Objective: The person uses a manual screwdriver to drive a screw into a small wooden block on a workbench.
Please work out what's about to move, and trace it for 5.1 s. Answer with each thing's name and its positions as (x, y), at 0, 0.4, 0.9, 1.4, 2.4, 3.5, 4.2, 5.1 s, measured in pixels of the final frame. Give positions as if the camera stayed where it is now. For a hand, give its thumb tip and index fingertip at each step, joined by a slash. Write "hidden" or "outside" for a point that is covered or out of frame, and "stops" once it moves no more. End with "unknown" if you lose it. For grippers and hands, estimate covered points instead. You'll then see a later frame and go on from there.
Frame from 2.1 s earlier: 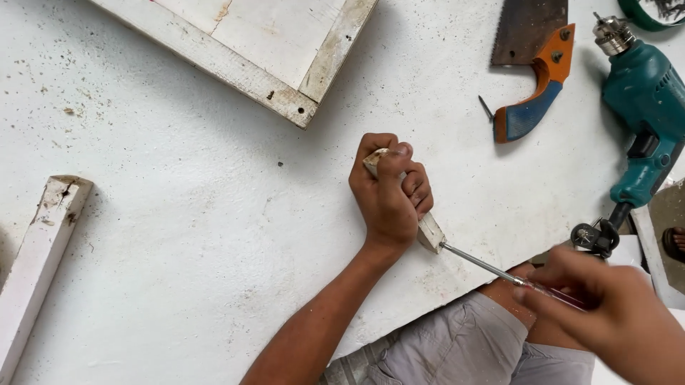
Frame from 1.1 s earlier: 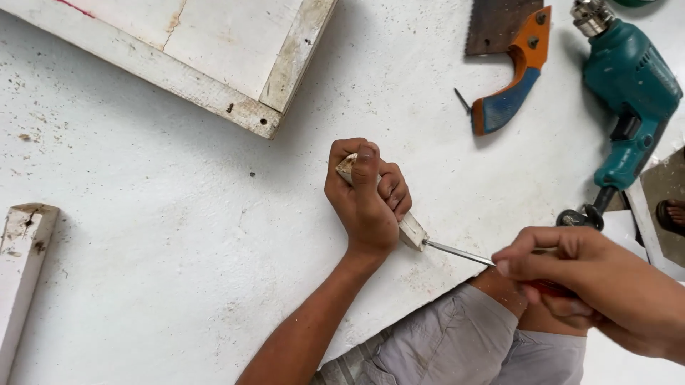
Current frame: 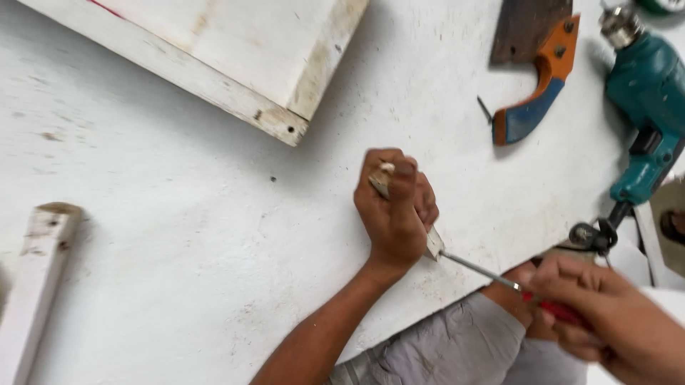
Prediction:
small white wooden block: (409, 213) (415, 225) (416, 229) (407, 228) (407, 226) (416, 231) (424, 244) (420, 229)
left hand: (402, 160)/(406, 174) (400, 151)/(402, 177) (406, 168)/(407, 181) (388, 163)/(395, 179) (392, 173)/(396, 183) (405, 179)/(405, 191) (423, 210)/(416, 212) (402, 167)/(404, 179)
right hand: (529, 271)/(534, 294) (553, 309)/(519, 297) (518, 277)/(524, 298) (537, 286)/(524, 283) (542, 302)/(531, 290) (542, 320)/(513, 306) (517, 291)/(516, 302) (522, 324)/(547, 309)

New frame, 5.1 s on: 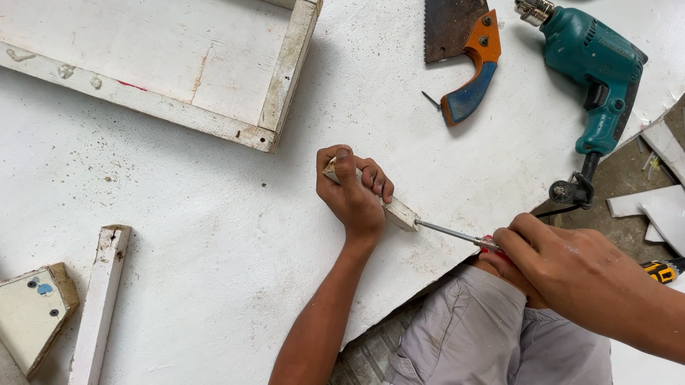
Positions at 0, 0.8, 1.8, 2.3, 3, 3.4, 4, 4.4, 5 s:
small white wooden block: (372, 196) (369, 194) (372, 195) (391, 210) (380, 203) (389, 205) (417, 202) (398, 198) (427, 227)
red-handled screwdriver: (481, 243) (473, 232) (477, 243) (482, 244) (483, 240) (480, 239) (522, 210) (510, 225) (502, 245)
left hand: (343, 149)/(352, 160) (340, 146)/(349, 158) (357, 159)/(358, 167) (395, 181)/(389, 191) (350, 157)/(359, 164) (380, 167)/(382, 179) (418, 151)/(426, 144) (397, 144)/(385, 141) (457, 192)/(456, 168)
right hand: (485, 265)/(507, 249) (490, 233)/(509, 221) (516, 263)/(503, 253) (478, 244)/(531, 258) (489, 241)/(519, 237) (481, 254)/(507, 258) (522, 218)/(536, 244) (512, 230)/(505, 246) (506, 263)/(505, 250)

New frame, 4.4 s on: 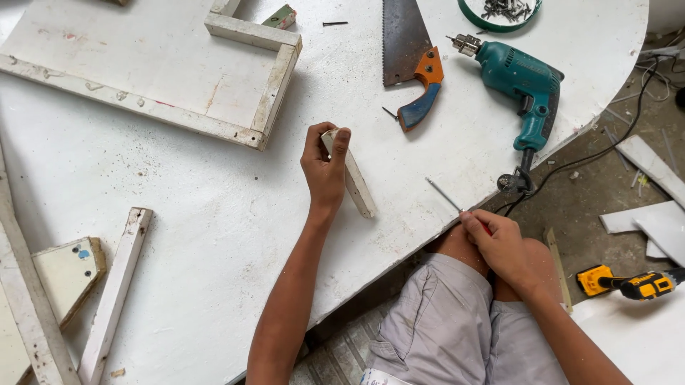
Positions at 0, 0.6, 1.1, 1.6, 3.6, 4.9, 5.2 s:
small white wooden block: (350, 174) (377, 200) (379, 202) (379, 204) (379, 201) (381, 195) (375, 197)
red-handled screwdriver: (461, 211) (444, 218) (449, 206) (454, 203) (450, 211) (445, 210) (451, 190)
left hand: (343, 129)/(338, 132) (395, 168)/(397, 154) (403, 173)/(398, 158) (405, 180)/(406, 167) (400, 189)/(405, 170) (397, 183)/(410, 157) (393, 181)/(402, 157)
right hand: (462, 213)/(460, 230) (446, 230)/(449, 224) (450, 222)/(454, 213) (459, 212)/(466, 203) (456, 202)/(452, 224) (452, 203)/(450, 227) (455, 195)/(443, 214)

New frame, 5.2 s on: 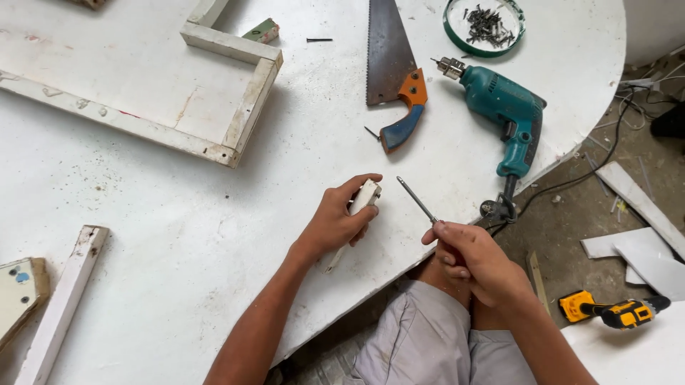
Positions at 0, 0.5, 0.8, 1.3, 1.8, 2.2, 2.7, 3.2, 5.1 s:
small white wooden block: (352, 226) (351, 224) (351, 225) (361, 230) (354, 230) (356, 228) (355, 221) (358, 222) (378, 335)
red-handled screwdriver: (433, 220) (419, 233) (418, 236) (443, 236) (429, 227) (433, 223) (432, 214) (432, 219) (455, 368)
left hand: (372, 209)/(383, 184) (378, 204)/(372, 194) (377, 204)/(371, 195) (388, 215)/(386, 199) (376, 210)/(373, 198) (374, 208)/(370, 195) (375, 206)/(370, 186) (377, 204)/(380, 187) (407, 330)/(396, 312)
right hand: (437, 225)/(425, 245) (419, 249)/(422, 237) (417, 251)/(420, 245) (448, 247)/(454, 258) (448, 238)/(438, 224) (438, 228)/(431, 236) (435, 224)/(438, 216) (437, 219)/(445, 238) (469, 356)/outside

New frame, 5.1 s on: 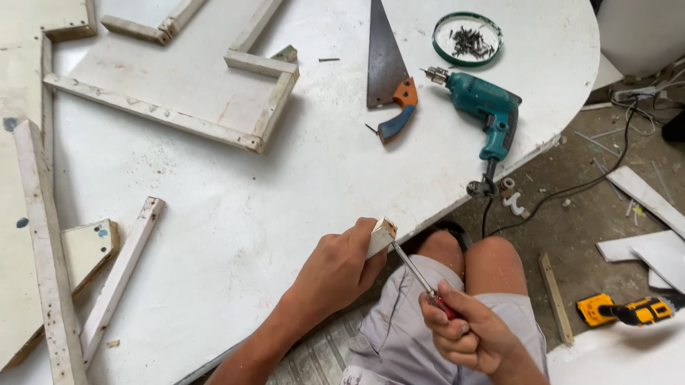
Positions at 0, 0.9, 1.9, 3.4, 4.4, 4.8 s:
small white wooden block: (364, 251) (326, 166) (334, 164) (344, 165) (353, 163) (344, 147)
red-handled screwdriver: (430, 291) (380, 165) (386, 165) (402, 183) (403, 187) (397, 179)
left hand: (386, 247)/(378, 235) (341, 147)/(342, 129) (348, 157)/(350, 133) (360, 165)/(370, 137) (360, 170)/(375, 136) (351, 156)/(358, 121)
right hand: (442, 282)/(445, 316) (377, 176)/(388, 168) (386, 175)/(393, 174) (408, 187)/(408, 204) (407, 192)/(411, 214) (404, 178)/(403, 198)

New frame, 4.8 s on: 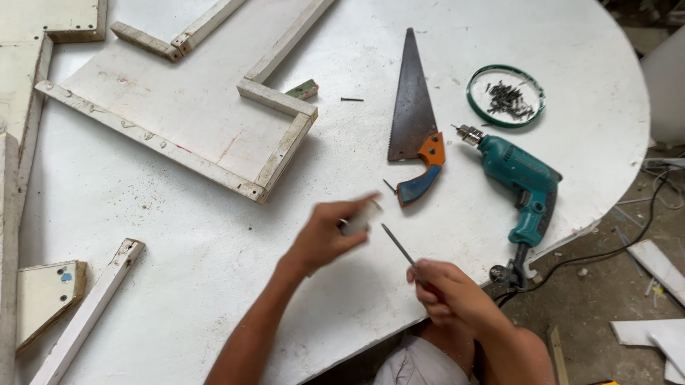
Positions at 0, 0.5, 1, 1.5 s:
small white wooden block: (356, 221) (324, 227) (323, 232) (332, 199)
red-handled screwdriver: (413, 264) (363, 216) stops
teal corded drill: (522, 175) (521, 172) (513, 164) (453, 173)
left hand: (363, 232)/(377, 195) (321, 180)/(322, 183) (315, 189)/(309, 184) (303, 184)/(306, 186)
right hand: (420, 261)/(415, 283) (527, 187)/(562, 196) (502, 184)/(541, 192) (439, 175)/(471, 172)

